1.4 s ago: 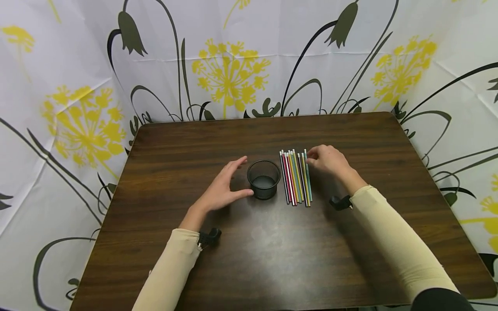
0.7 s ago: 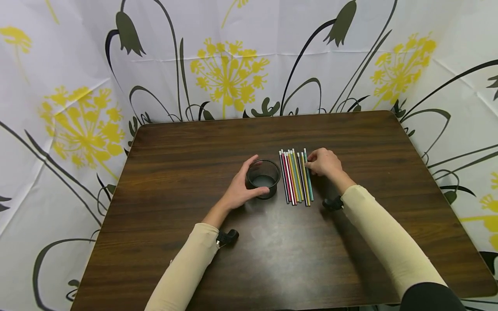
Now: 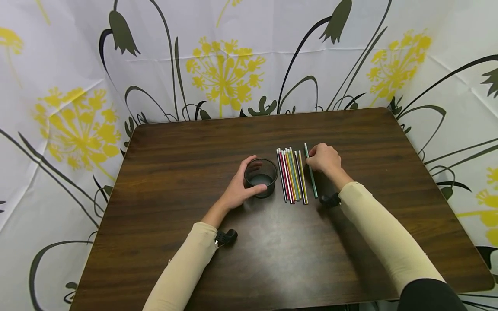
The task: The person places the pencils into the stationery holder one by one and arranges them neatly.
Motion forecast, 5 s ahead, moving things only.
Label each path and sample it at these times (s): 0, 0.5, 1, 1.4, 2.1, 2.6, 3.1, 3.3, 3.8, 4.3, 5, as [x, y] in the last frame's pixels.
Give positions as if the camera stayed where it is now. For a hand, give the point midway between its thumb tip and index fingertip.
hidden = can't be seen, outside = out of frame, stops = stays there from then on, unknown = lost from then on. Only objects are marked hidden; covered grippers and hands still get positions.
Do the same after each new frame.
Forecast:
teal pencil: [311, 170] [297, 136] [271, 154] [264, 166] [261, 162] stops
yellow pencil: [303, 177] [303, 177] [303, 177] [303, 177] [303, 177] [303, 177] [303, 177] [303, 177] [305, 178] [308, 180] [292, 141]
right hand: [299, 157] [289, 125] [261, 148] [255, 163] [251, 158] [251, 154] [282, 148] [291, 154] [293, 162] [295, 162] [286, 124]

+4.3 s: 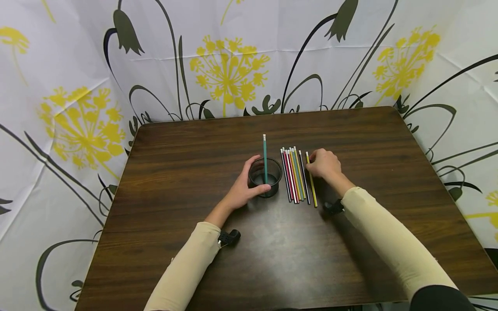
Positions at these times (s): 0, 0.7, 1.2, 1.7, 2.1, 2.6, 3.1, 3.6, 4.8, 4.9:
yellow pencil: [312, 180] [297, 140] [278, 155] [274, 164] [272, 163] [270, 160] stops
dark blue pencil: [305, 177] [305, 177] [305, 177] [305, 177] [305, 177] [305, 177] [305, 177] [305, 177] [308, 172] [308, 166]
right hand: [299, 162] [290, 123] [270, 145] [265, 156] [263, 155] [259, 151] [261, 149] [290, 152] [296, 152] [296, 145]

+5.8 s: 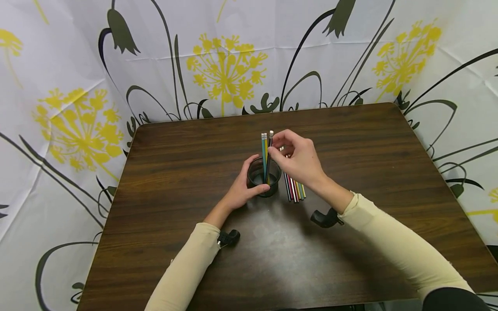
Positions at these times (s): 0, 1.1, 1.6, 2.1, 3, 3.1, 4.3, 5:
yellow pencil: [301, 173] [301, 173] [301, 173] [301, 173] [301, 173] [301, 173] [305, 164] [282, 141]
right hand: [261, 147] [253, 158] [251, 151] [251, 150] [288, 149] [288, 156] [293, 152] [275, 133]

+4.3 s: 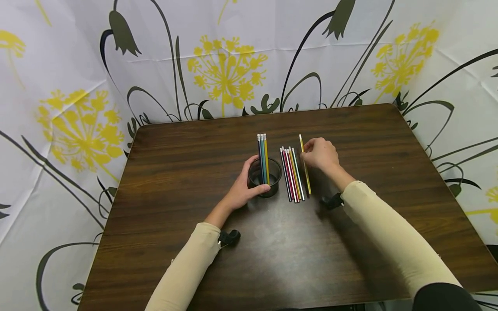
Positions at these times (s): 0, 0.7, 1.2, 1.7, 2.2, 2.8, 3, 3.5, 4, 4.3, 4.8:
yellow pencil: [305, 164] [283, 141] [275, 159] [273, 163] [271, 163] [270, 159] stops
right hand: [293, 152] [276, 134] [266, 156] [265, 160] [263, 160] [261, 156] [260, 154] [266, 148] [286, 158] [287, 162] [290, 163]

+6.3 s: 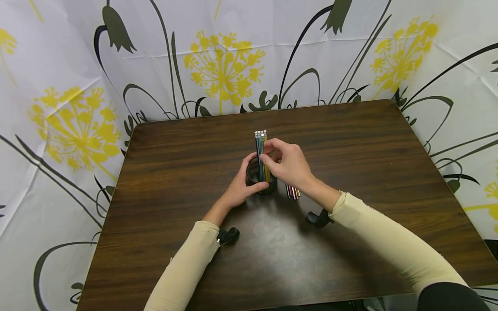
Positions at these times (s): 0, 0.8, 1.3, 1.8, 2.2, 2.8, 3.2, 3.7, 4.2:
right hand: [252, 153] [251, 162] [247, 157] [245, 154] [246, 153] [268, 138] [282, 154] [286, 160] [287, 159]

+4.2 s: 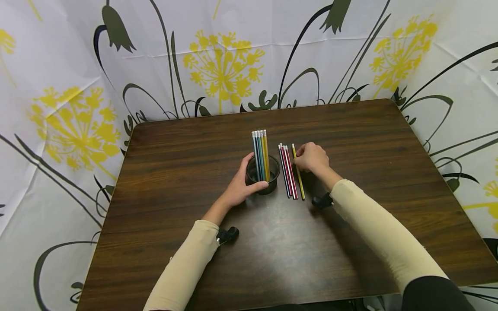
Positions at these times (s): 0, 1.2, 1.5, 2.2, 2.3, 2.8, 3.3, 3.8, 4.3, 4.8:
yellow pencil: [299, 172] [272, 154] [273, 159] [271, 158] stops
right hand: [286, 159] [261, 147] [262, 153] [261, 153] [260, 151] [258, 150] [274, 146] [280, 158] [284, 160] [284, 150]

